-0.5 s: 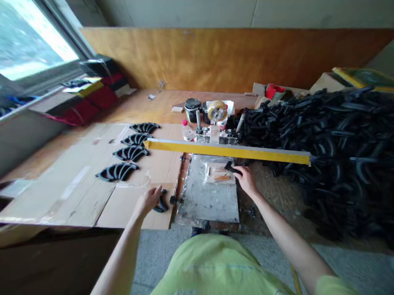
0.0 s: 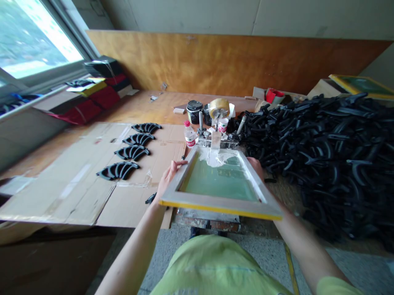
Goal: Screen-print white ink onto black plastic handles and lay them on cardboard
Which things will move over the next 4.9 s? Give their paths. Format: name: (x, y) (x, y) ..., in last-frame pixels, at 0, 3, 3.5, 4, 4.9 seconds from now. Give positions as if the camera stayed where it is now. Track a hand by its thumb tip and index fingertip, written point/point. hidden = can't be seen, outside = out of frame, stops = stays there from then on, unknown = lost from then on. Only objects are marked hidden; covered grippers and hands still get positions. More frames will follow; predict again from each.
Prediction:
yellow-edged screen printing frame: (219, 179) (227, 149) (217, 187) (214, 188) (219, 180)
small wooden squeegee: (216, 140) (216, 140) (216, 140) (213, 164) (218, 136)
left hand: (177, 162)/(187, 164) (171, 158)/(172, 162) (182, 173)/(187, 172) (190, 186)/(187, 180) (176, 166)/(185, 167)

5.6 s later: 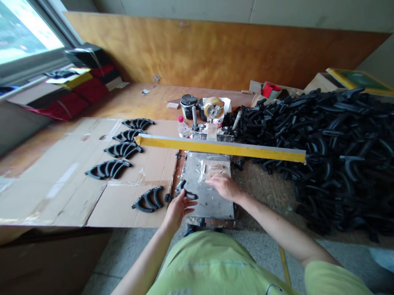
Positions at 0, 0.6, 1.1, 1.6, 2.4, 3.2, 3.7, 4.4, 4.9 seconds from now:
yellow-edged screen printing frame: (219, 148) (219, 148) (219, 148) (213, 179) (207, 187) (218, 145) stops
small wooden squeegee: (212, 131) (212, 131) (212, 131) (212, 131) (207, 165) (212, 130) stops
black plastic handle: (185, 192) (134, 210) stops
black plastic handle: hidden (247, 173) (212, 172) hidden hidden (210, 171) (191, 190) (127, 219) (126, 211)
left hand: (185, 190)/(192, 196) (140, 211)/(140, 223) (165, 153)/(168, 156) (169, 164)/(179, 164) (183, 184)/(183, 178) (167, 141)/(176, 140) (189, 188)/(195, 193) (134, 216)/(144, 224) (147, 209)/(138, 208)
right hand: (215, 181)/(208, 181) (254, 173)/(247, 170) (220, 173)/(212, 171) (242, 155)/(238, 154) (214, 168)/(211, 169) unknown

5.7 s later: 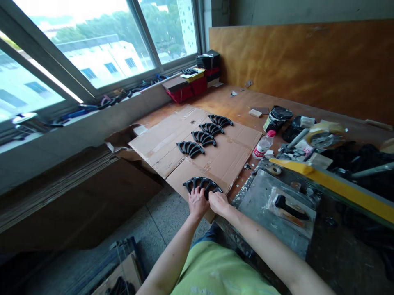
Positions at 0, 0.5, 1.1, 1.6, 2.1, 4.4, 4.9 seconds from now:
yellow-edged screen printing frame: (339, 188) (339, 188) (339, 188) (304, 210) (272, 222) (274, 172) (305, 183)
small wooden squeegee: (319, 162) (319, 162) (319, 162) (319, 162) (301, 184) (338, 177) (338, 177)
black plastic handle: (214, 188) (187, 168) stops
black plastic handle: (207, 185) (184, 164) stops
black plastic handle: (201, 184) (180, 160) stops
black plastic handle: (195, 184) (176, 158) (175, 161) stops
black plastic handle: (188, 185) (171, 158) stops
left hand: (208, 196)/(205, 191) (182, 172)/(181, 166) (200, 174)/(197, 165) (267, 172)/(271, 175) (256, 203)/(250, 190) unknown
right hand: (213, 199)/(211, 198) (181, 182)/(182, 171) (265, 198)/(262, 189) (343, 226)/(332, 216) (300, 188)/(299, 184) outside (292, 214)/(288, 210)

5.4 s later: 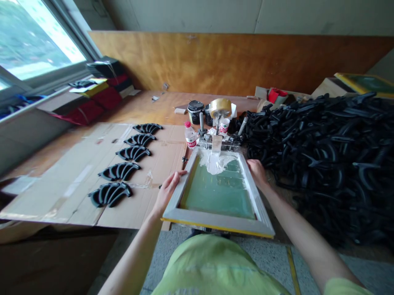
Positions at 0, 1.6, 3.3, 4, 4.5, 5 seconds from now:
yellow-edged screen printing frame: (217, 188) (230, 152) (219, 186) (214, 190) (215, 190) (227, 152)
small wooden squeegee: (217, 143) (217, 143) (217, 143) (215, 176) (214, 167) (214, 137)
left hand: (180, 174)/(186, 173) (175, 143)/(185, 142) (177, 169)/(187, 169) (188, 189)/(187, 182) (189, 188)/(187, 181) (174, 147)/(184, 144)
right hand: (245, 159)/(241, 157) (235, 165)/(234, 161) unknown

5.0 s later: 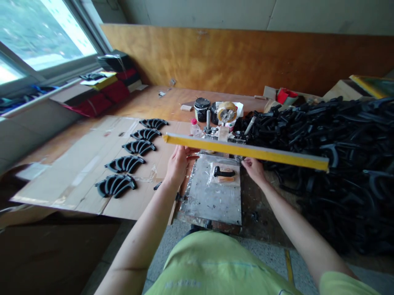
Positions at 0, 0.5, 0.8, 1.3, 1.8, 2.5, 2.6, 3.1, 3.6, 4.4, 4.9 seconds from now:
yellow-edged screen printing frame: (237, 151) (240, 152) (240, 152) (240, 152) (223, 183) (217, 188) (218, 188) (219, 188) (236, 154) (234, 150) (234, 150)
small wooden squeegee: (223, 134) (223, 134) (223, 134) (223, 134) (223, 134) (217, 173) (216, 167) (221, 148) (229, 138) stops
black plastic handle: (224, 173) (184, 187) (155, 193) stops
black plastic handle: hidden hidden (284, 189) (226, 172) hidden hidden hidden hidden (224, 173) (153, 200) (152, 200)
left hand: (183, 143)/(192, 141) (185, 186)/(193, 195) (159, 193)/(161, 205) (172, 153)/(178, 157) (185, 164)/(193, 165) (193, 185)/(191, 178) (193, 185)/(191, 178) (192, 181)/(190, 174) (185, 143)/(194, 144) (156, 203)/(160, 210) (181, 154)/(183, 158)
right hand: (243, 162)/(243, 159) (242, 187)/(237, 183) (287, 192)/(282, 188) (230, 175)/(227, 172) (253, 159)/(248, 155) (225, 174)/(222, 177) (224, 171)/(220, 173) (223, 153)/(219, 141) (231, 173)/(231, 168) (281, 182)/(277, 184) (226, 176)/(221, 176)

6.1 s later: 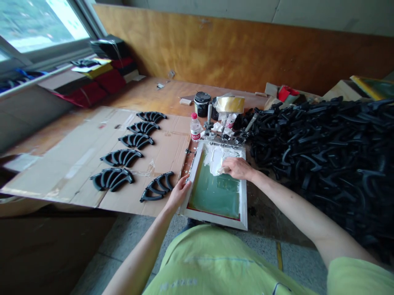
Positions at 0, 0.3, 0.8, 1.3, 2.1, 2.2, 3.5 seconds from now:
yellow-edged screen printing frame: (217, 183) (217, 184) (228, 170) (244, 147) stops
small wooden squeegee: (223, 168) (220, 172) (223, 130) stops
black plastic handle: (156, 188) (156, 188) (156, 188) (156, 188) (156, 188) (156, 188) (143, 180)
black plastic handle: (148, 195) (148, 195) (148, 195) (148, 195) (148, 195) (148, 195) (128, 184)
black plastic handle: hidden hidden hidden (201, 180) (144, 201) (144, 202) (139, 199)
black plastic handle: hidden hidden hidden hidden (244, 167) (245, 168) (217, 167)
left hand: (190, 182)/(189, 176) (191, 182)/(189, 175) (181, 150)/(190, 150) (206, 180)/(211, 184) (149, 201)/(154, 207) (152, 204)/(152, 207) (153, 199)/(153, 193)
right hand: (226, 169)/(222, 171) (224, 173)/(217, 173) (251, 143)/(250, 139) (214, 185)/(210, 183) (242, 167)/(242, 165) (241, 168)/(240, 167) (155, 194)/(154, 196)

